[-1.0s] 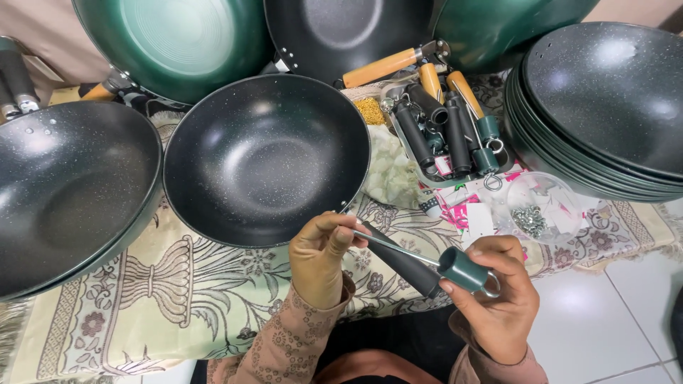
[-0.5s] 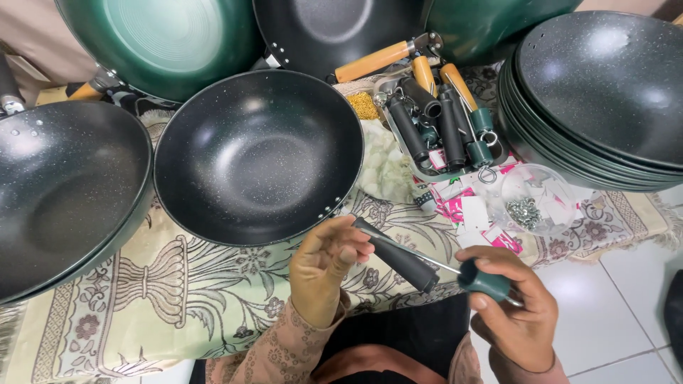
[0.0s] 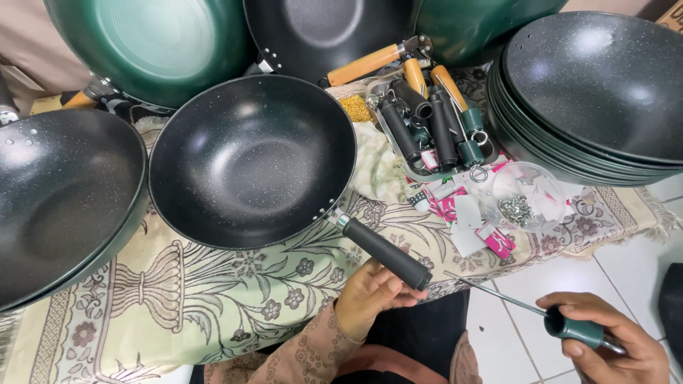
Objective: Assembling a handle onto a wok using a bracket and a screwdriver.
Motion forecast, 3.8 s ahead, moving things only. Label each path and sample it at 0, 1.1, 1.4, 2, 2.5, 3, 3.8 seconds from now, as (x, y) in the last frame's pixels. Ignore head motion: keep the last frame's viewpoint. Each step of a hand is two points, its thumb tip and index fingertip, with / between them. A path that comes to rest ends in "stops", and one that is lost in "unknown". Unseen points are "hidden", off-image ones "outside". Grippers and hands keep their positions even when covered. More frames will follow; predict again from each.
green handle end cap with long eye bolt: (573, 326) (478, 310) (448, 293) (446, 295) (447, 297) (519, 317) (427, 163)
left hand: (397, 281)/(402, 252) (404, 273)/(412, 246) (406, 278)/(409, 246) (426, 303)/(416, 251) (427, 305)/(421, 259) (421, 297)/(415, 254) (324, 305)/(339, 273)
right hand: (561, 347)/(561, 317) (463, 322)/(468, 293) (432, 306)/(447, 274) (426, 307)/(449, 279) (428, 309)/(445, 283) (511, 337)/(505, 307) (424, 174)/(418, 149)

